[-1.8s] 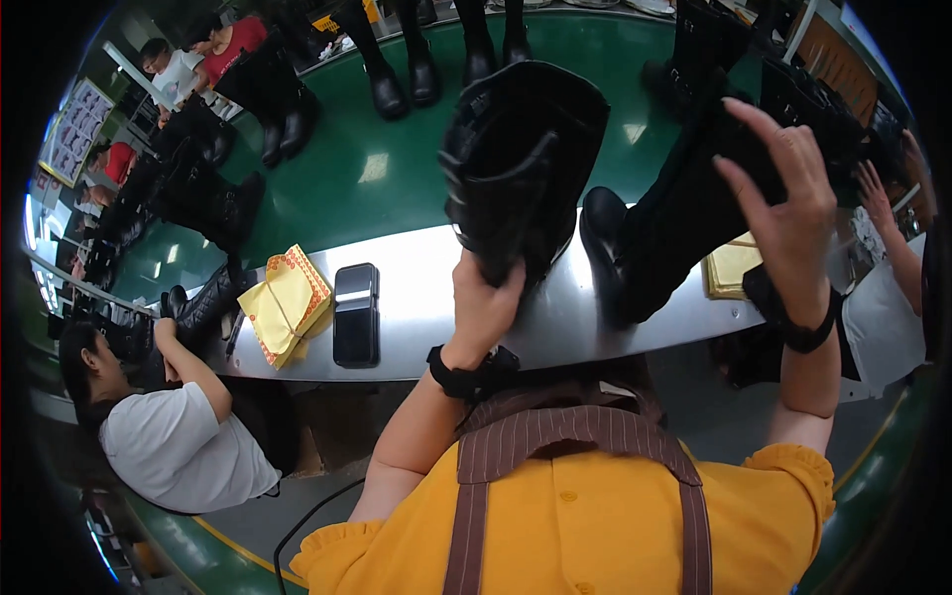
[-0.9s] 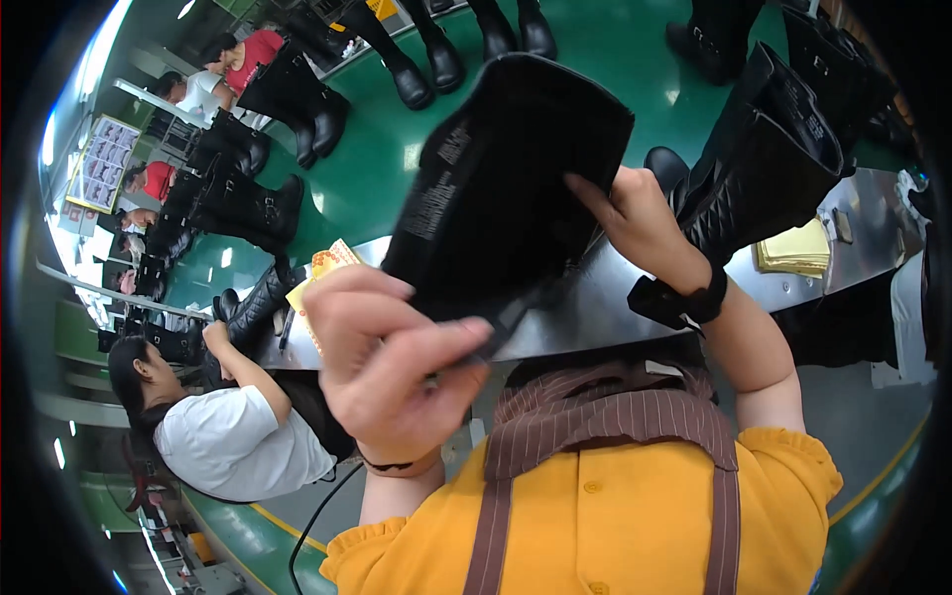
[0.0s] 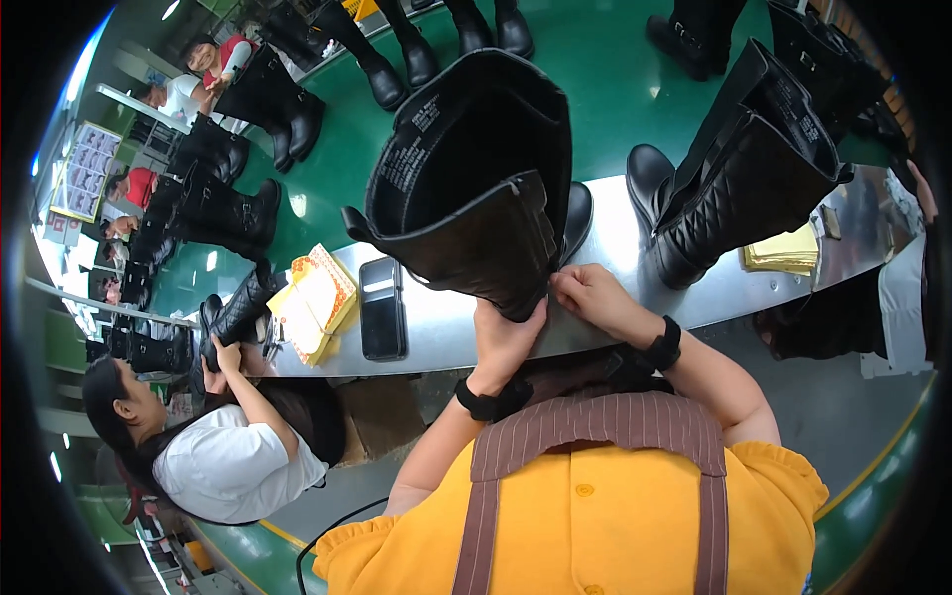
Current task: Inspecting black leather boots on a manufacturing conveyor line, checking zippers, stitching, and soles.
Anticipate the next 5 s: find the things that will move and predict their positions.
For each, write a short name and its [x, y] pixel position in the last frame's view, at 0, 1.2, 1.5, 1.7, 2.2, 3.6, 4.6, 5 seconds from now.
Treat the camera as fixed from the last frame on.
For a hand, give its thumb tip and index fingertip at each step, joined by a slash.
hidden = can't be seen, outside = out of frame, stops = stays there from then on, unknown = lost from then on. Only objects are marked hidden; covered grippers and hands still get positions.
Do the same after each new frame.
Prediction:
tall black leather boot: [483, 201] [475, 202] [475, 202] [475, 202] [475, 202] [489, 194] [434, 235] [601, 291]
tall black leather boot: [729, 178] [725, 176] [722, 169] [725, 172] [722, 176] [711, 174] [742, 208] [699, 284]
left hand: [545, 301]/[513, 270] [643, 246]/[641, 246] [650, 258]/[649, 265] [658, 262]/[654, 275] [658, 258]/[656, 278] [547, 308]/[509, 256] [555, 270]/[550, 230] [504, 186]/[539, 167]
right hand: [544, 272]/[555, 300] [681, 273]/[690, 245] [676, 278]/[677, 251] [674, 282]/[676, 251] [794, 143]/[796, 99] [657, 283]/[665, 231] [638, 267]/[634, 226] [651, 198]/[623, 168]

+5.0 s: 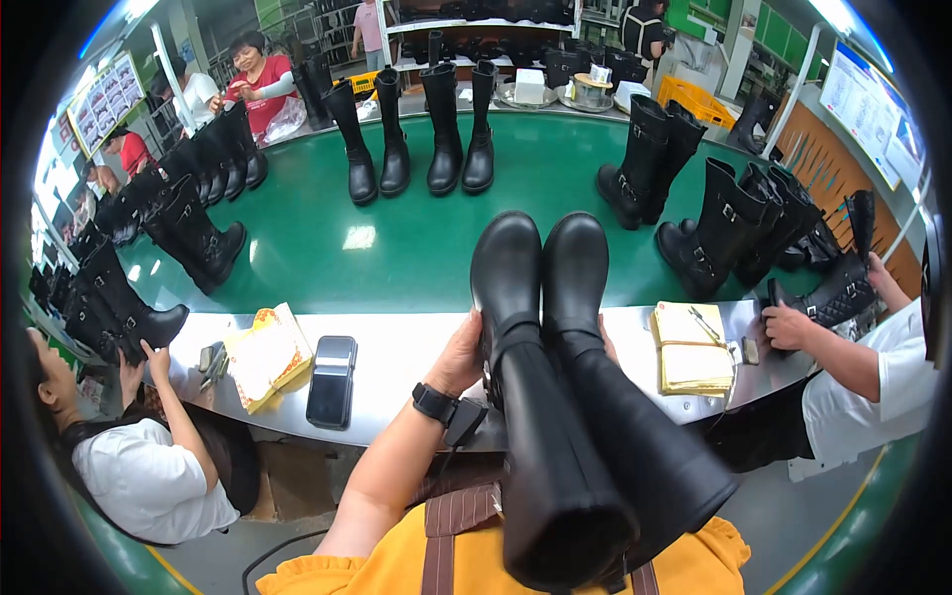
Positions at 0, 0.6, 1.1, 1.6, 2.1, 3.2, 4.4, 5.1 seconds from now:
tall black leather boot: [533, 402] [479, 218] [476, 216] [476, 215] [478, 217] [445, 249] [515, 262] [508, 265]
tall black leather boot: [617, 402] [552, 209] [552, 206] [551, 205] [555, 206] [582, 246] [602, 352] [602, 352]
left hand: [470, 302]/[499, 292] [454, 283]/[487, 275] [446, 285]/[462, 275] [445, 285]/[466, 278] [450, 285]/[456, 273] [416, 272]/[432, 266] [467, 334]/[448, 314] [424, 324]/[464, 310]
right hand: [586, 331]/[568, 304] [572, 282]/[542, 278] [581, 284]/[564, 275] [582, 283]/[566, 276] [581, 286]/[569, 277] [622, 290]/[617, 289] [514, 341]/[558, 326] [752, 343]/[769, 342]

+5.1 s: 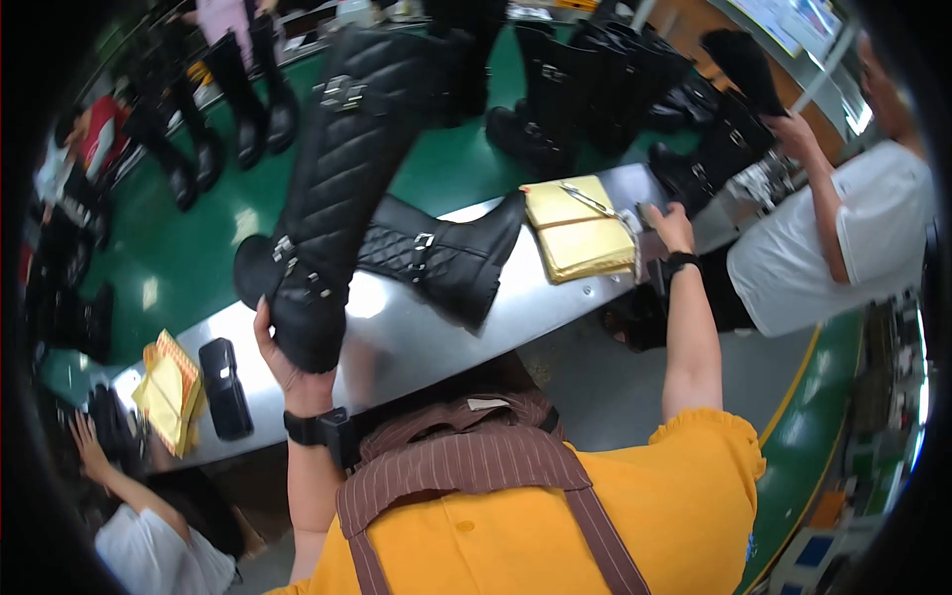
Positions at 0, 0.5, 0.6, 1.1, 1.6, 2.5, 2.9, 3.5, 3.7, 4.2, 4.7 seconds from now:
tall black leather boot: [330, 201] [356, 222] [354, 225] [344, 231] [335, 239] [251, 257] [213, 299] [360, 237] [314, 213] [339, 192] [282, 183]
tall black leather boot: [439, 256] [439, 256] [439, 256] [439, 256] [439, 256] [411, 249] [418, 236] [426, 289] [373, 291] [345, 295] [310, 262]
small tan rubber cleaning block: [649, 216] [540, 242] [430, 292] [384, 303] [415, 330] [598, 227] stops
left hand: [258, 299]/[298, 266] [272, 277]/[306, 245] [275, 278]/[306, 246] [268, 296]/[270, 270] [257, 305]/[269, 273] [266, 329]/[305, 301] [264, 324]/[298, 308] [313, 291]/[321, 259] [335, 367]/[301, 288] [375, 323]/[342, 261] [273, 260]/[283, 219]
right hand: [651, 209]/[671, 205] [527, 243]/[531, 224] [416, 294]/[429, 271] [372, 313]/[375, 300] [401, 346]/[407, 333] [442, 239]/[453, 205] [482, 254]/[463, 223] [417, 322]/[389, 278] [401, 329]/[375, 275] [428, 284]/[389, 249] [349, 177]/[370, 146]

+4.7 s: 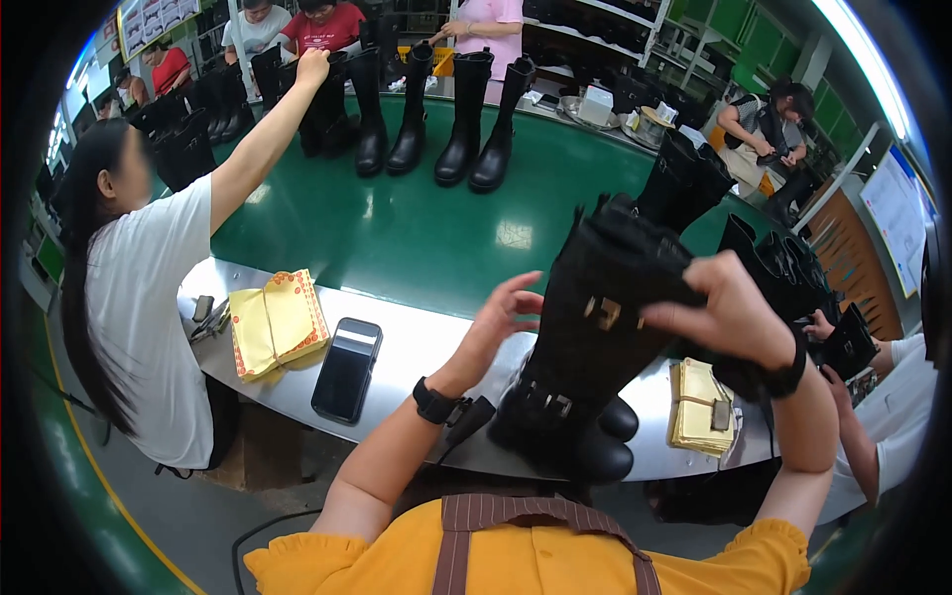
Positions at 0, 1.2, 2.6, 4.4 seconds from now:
tall black leather boot: [588, 275] [581, 149] [581, 149] [590, 163]
tall black leather boot: [588, 357] [539, 151] stops
tall black leather boot: [666, 178] [655, 204] [370, 200] [370, 200]
tall black leather boot: [702, 186] [692, 199] [464, 196] [464, 196]
left hand: [515, 316]/[532, 284] [484, 320]/[490, 322] [486, 323]/[491, 326] [492, 330]/[495, 332]
right hand: [655, 318]/[671, 301] [679, 148]/[696, 160] [556, 88]/[572, 79] [574, 205]/[589, 210]

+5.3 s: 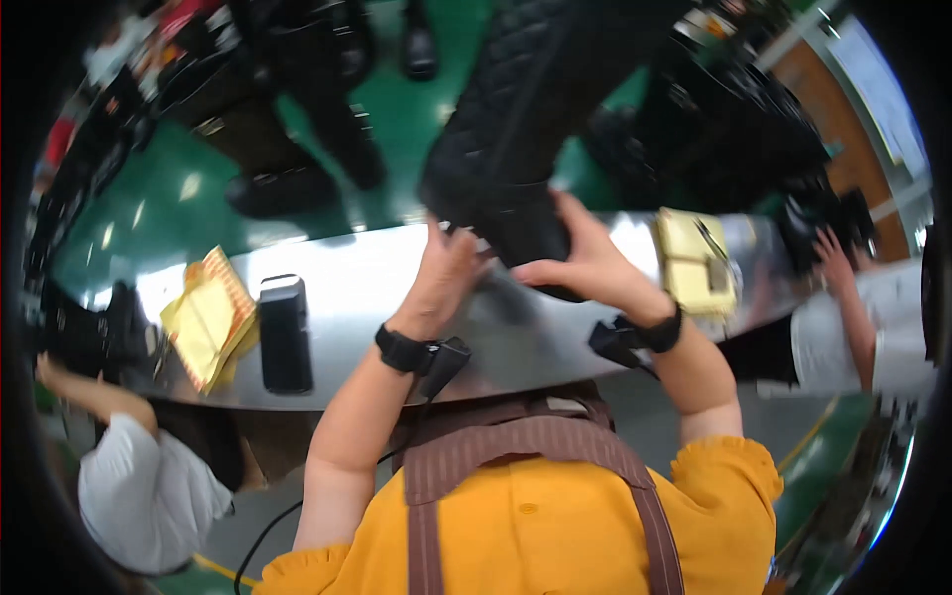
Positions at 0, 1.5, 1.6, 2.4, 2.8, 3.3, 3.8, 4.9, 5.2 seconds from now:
tall black leather boot: [528, 126] [591, 279] [587, 278] [575, 304] [572, 303] [575, 307] [550, 289] [456, 8] [434, 8]
small tan rubber cleaning block: hidden [585, 328] [590, 337] [588, 341] [576, 348] [598, 356] [632, 322] hidden hidden
left hand: [459, 220]/[463, 192] [504, 273]/[439, 234] [502, 274]/[436, 236] [499, 280]/[432, 240] [485, 278]/[423, 239] [499, 274]/[433, 248] [462, 262]/[426, 235] [366, 210]/[372, 201] [384, 229]/[395, 224]
right hand: [513, 277]/[537, 190] [583, 335]/[608, 337] [579, 337]/[604, 340] [579, 336]/[599, 338] [563, 336]/[588, 336] [587, 342]/[609, 348] [626, 322]/[642, 315] [499, 82]/[489, 95] [440, 53]/[468, 64]

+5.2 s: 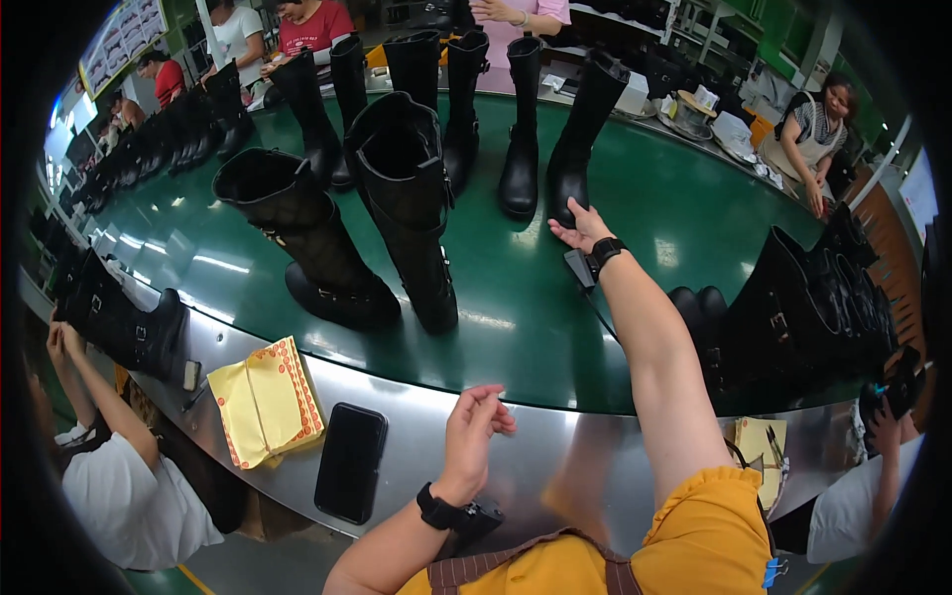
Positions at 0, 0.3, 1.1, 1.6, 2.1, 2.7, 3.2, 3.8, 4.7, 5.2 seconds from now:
tall black leather boot: [580, 141] [560, 132] [589, 160] stops
tall black leather boot: [759, 324] [759, 324] [759, 324] [760, 356] [639, 412] outside [576, 512] [548, 456] [527, 443] [525, 437]
tall black leather boot: [799, 324] [799, 324] [799, 324] [788, 347] [751, 483] [775, 476] stops
left hand: [489, 396]/[500, 390] [496, 400]/[503, 395] [511, 384]/[514, 380] [602, 485]/[595, 452] [601, 506]/[607, 436] outside outside [576, 579]/outside [532, 518]/[511, 484] [543, 529]/[503, 492]
right hand: [571, 191]/[592, 206] [553, 199]/[566, 210] [808, 335]/[815, 281] [828, 319]/[841, 281] [817, 502]/[855, 479] outside/[784, 581] [624, 445]/[599, 435] [610, 472]/[590, 447] [585, 515]/[578, 542] [697, 577]/[701, 573]

